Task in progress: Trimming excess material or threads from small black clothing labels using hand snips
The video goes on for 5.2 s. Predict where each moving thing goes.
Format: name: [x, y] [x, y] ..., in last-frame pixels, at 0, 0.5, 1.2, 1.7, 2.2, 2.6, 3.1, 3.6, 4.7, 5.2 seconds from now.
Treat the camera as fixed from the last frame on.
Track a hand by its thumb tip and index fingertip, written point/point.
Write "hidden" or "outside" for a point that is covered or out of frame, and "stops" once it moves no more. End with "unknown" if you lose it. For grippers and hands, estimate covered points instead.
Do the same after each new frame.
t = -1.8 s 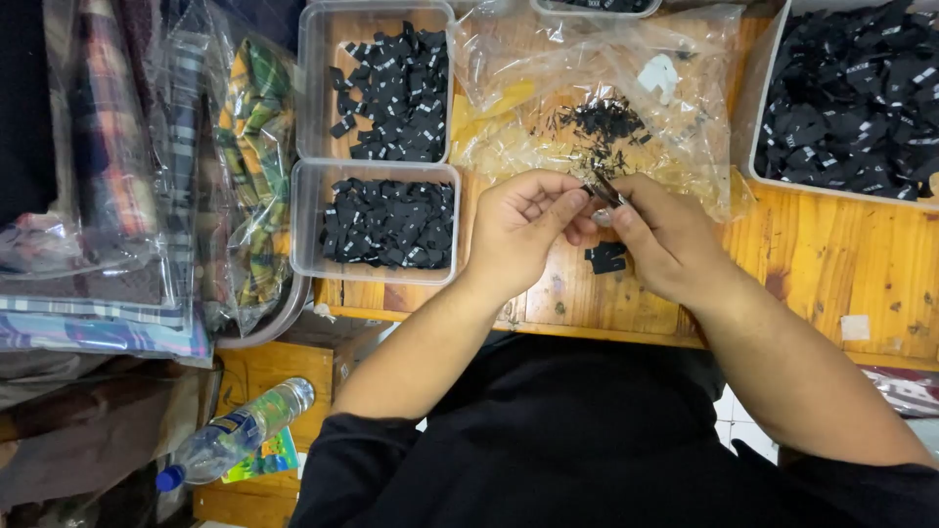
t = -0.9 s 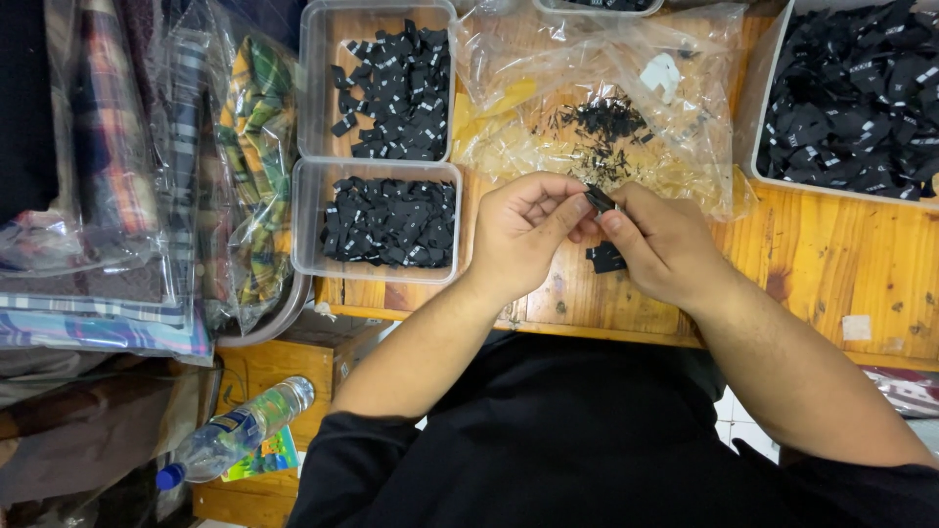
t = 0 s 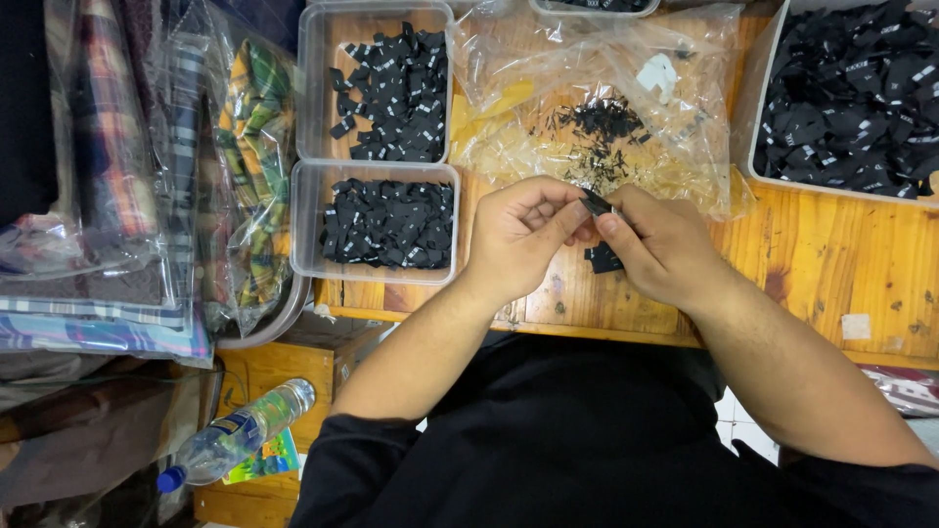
metal thread snips: [600, 205] [597, 204] [613, 185] [621, 177] [626, 178] [627, 182] [628, 179] [633, 177] [632, 177] [645, 194]
small black clothing label: hidden hidden hidden hidden hidden hidden hidden [610, 258] [591, 198] [607, 209]
left hand: [583, 206]/[590, 200] [582, 205]/[589, 199] [577, 199]/[583, 191] [556, 185]/[586, 175] [579, 217]/[589, 193] [393, 116]/[402, 105] [389, 133]/[387, 104] [604, 268]/[606, 252] [573, 203]/[585, 186] [594, 212]/[604, 191]
right hand: [604, 213]/[605, 226] [603, 215]/[604, 226] [625, 194]/[616, 213] [636, 187]/[624, 212] [638, 192]/[625, 218] [639, 203]/[639, 221] [639, 198]/[635, 222] [642, 188]/[632, 216] [642, 191]/[632, 221] [620, 210]/[620, 203]

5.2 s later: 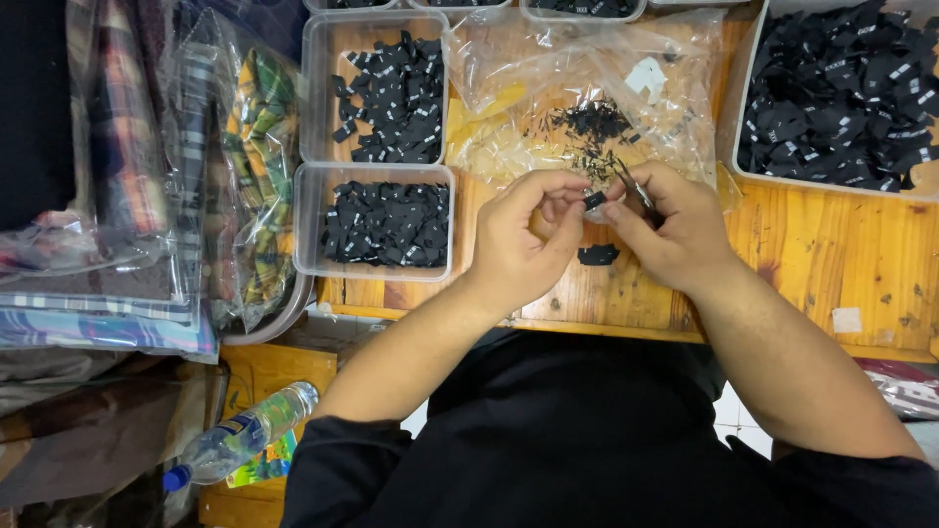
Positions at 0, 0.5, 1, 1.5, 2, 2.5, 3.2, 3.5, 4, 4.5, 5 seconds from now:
metal thread snips: [634, 188] [644, 188] [620, 190] [603, 187] [600, 185] [600, 181] [591, 191] stops
small black clothing label: [594, 201] [595, 196] [595, 187] [589, 186] [586, 188] [583, 189] [575, 187] stops
left hand: [582, 204]/[591, 183] [601, 204]/[603, 185] [587, 190]/[594, 186] [580, 185]/[590, 178] [576, 189]/[581, 176] [573, 193]/[582, 180] [566, 187]/[574, 182] stops
right hand: [610, 204]/[610, 198] [618, 193]/[615, 190] [613, 197]/[603, 196] [613, 193]/[601, 203] [608, 197]/[600, 206] [610, 190]/[601, 205] [599, 203]/[597, 213] stops

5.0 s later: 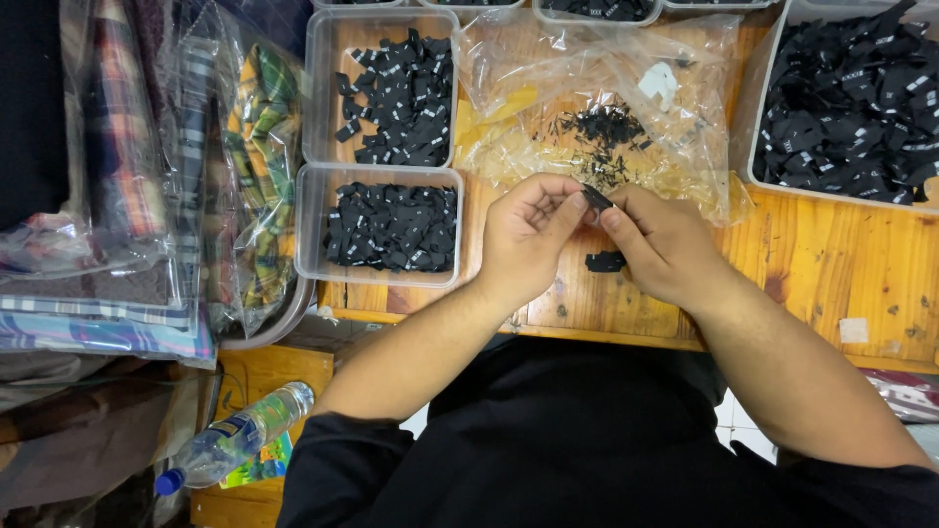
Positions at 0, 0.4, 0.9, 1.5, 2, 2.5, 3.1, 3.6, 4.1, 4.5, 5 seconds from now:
metal thread snips: [600, 201] [598, 201] [623, 181] [636, 182] [619, 201] [604, 199] [595, 201] stops
small black clothing label: [588, 195] [587, 195] [589, 195] [579, 205] [590, 197] [572, 186] [576, 188] [577, 192] stops
left hand: [580, 197]/[586, 190] [579, 198]/[585, 193] [578, 192]/[582, 179] [570, 193]/[577, 183] [575, 196]/[567, 187] [563, 188]/[568, 175] [567, 194]/[572, 185] stops
right hand: [611, 205]/[606, 224] [608, 209]/[608, 225] [641, 195]/[628, 185] [643, 199]/[627, 187] [609, 211]/[605, 187] [609, 214]/[601, 211] [608, 217]/[603, 227] stops

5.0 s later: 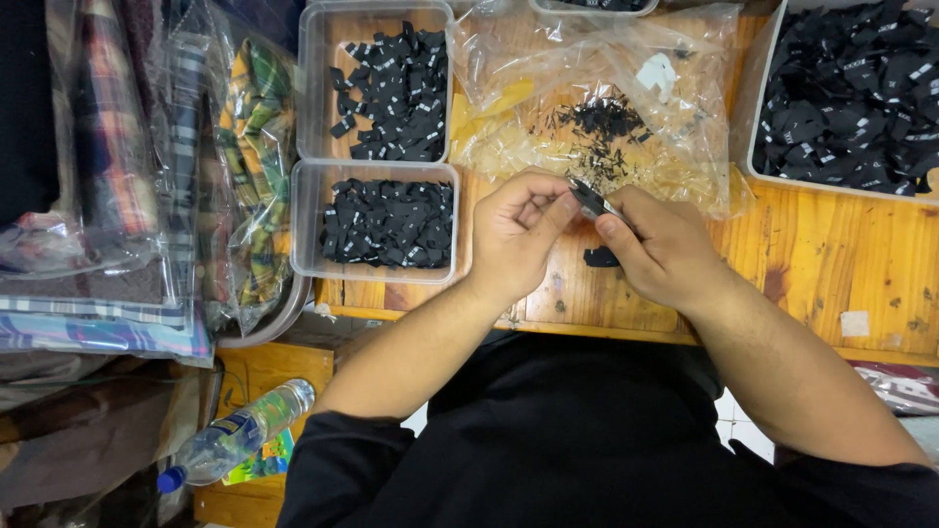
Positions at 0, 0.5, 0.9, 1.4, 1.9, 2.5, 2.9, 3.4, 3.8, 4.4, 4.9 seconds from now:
metal thread snips: [593, 199] [593, 201] [594, 203] [594, 202] [595, 188] [621, 176] [622, 175] [627, 180] [635, 176] stops
left hand: [570, 192]/[572, 184] [573, 193]/[574, 186] [580, 197]/[582, 187] [577, 195]/[578, 191] [573, 191]/[578, 186] [530, 177]/[573, 174] [576, 201]/[580, 181] [433, 161]/[448, 146] [571, 221]/[576, 214] [620, 261]/[618, 253] [609, 245]/[615, 237]
right hand: [607, 216]/[605, 227] [607, 216]/[603, 229] [607, 217]/[607, 230] [605, 215]/[607, 228] [611, 198]/[608, 226] [637, 185]/[621, 216] [637, 185]/[620, 211] [645, 194]/[630, 217] [650, 196]/[640, 219] [659, 190]/[637, 209] [656, 187]/[631, 211]

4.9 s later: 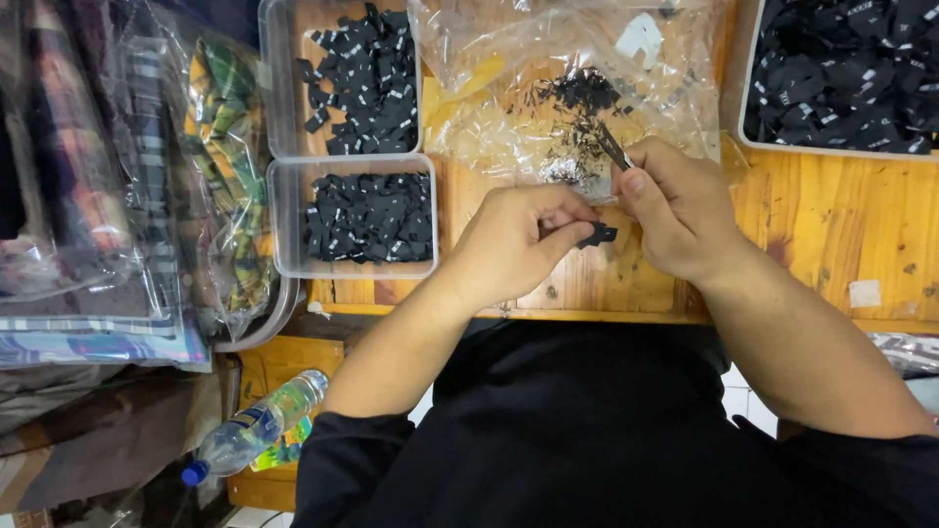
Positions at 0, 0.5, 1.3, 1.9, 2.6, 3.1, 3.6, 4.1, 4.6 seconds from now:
metal thread snips: [615, 150] [620, 144] [609, 171] [631, 174] hidden hidden [681, 186] [614, 159] [599, 177]
small black clothing label: [590, 233] [574, 203] [548, 150] [548, 151] [584, 147] [581, 156] [573, 154] [575, 140] [571, 147]
small black clothing label: [593, 238] [596, 178] [594, 182] [582, 238] [576, 223] stops
left hand: [588, 229]/[594, 220] [582, 215]/[589, 208] [546, 158]/[546, 140] [543, 160]/[543, 143] [576, 155]/[580, 140] [577, 156]/[581, 147] [570, 154]/[574, 141] [570, 139]/[577, 125] [565, 155]/[573, 146]
right hand: [633, 165]/[611, 191] [641, 155]/[617, 185] [592, 203]/[620, 182] [592, 221]/[628, 206] outside outside [716, 187]/[654, 209] [639, 166]/[616, 202] [612, 199]/[598, 204]

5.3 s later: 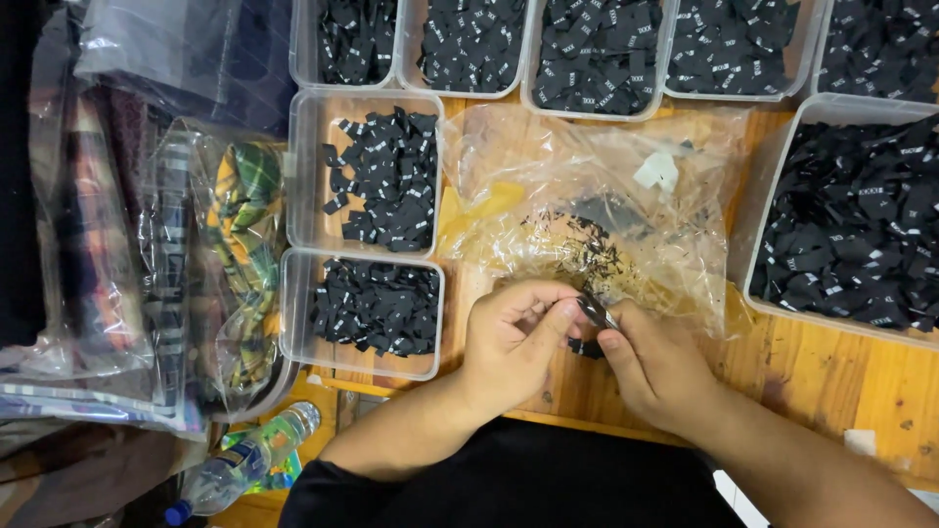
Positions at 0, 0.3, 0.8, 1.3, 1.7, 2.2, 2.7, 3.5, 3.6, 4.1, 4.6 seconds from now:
metal thread snips: [599, 314] [598, 313] [597, 313] [597, 311] [597, 310] [596, 310] [596, 312] [595, 304] [594, 303] [615, 298] [618, 301]
left hand: [574, 308]/[581, 303] [573, 309]/[580, 304] [573, 310]/[580, 308] [573, 311]/[581, 315] [570, 302]/[580, 306] [573, 305]/[581, 309] [575, 306]/[581, 316] [570, 303]/[581, 311] [569, 297]/[579, 301] [554, 287]/[573, 275] [560, 297]/[572, 282]
right hand: [605, 337]/[603, 337] [604, 336]/[603, 339] [602, 336]/[600, 338] [601, 334]/[595, 336] [602, 327]/[591, 340] [607, 324]/[593, 341] [606, 323]/[593, 340] [606, 317]/[594, 341] [611, 317]/[598, 347] [631, 313]/[610, 345] [631, 318]/[609, 346]

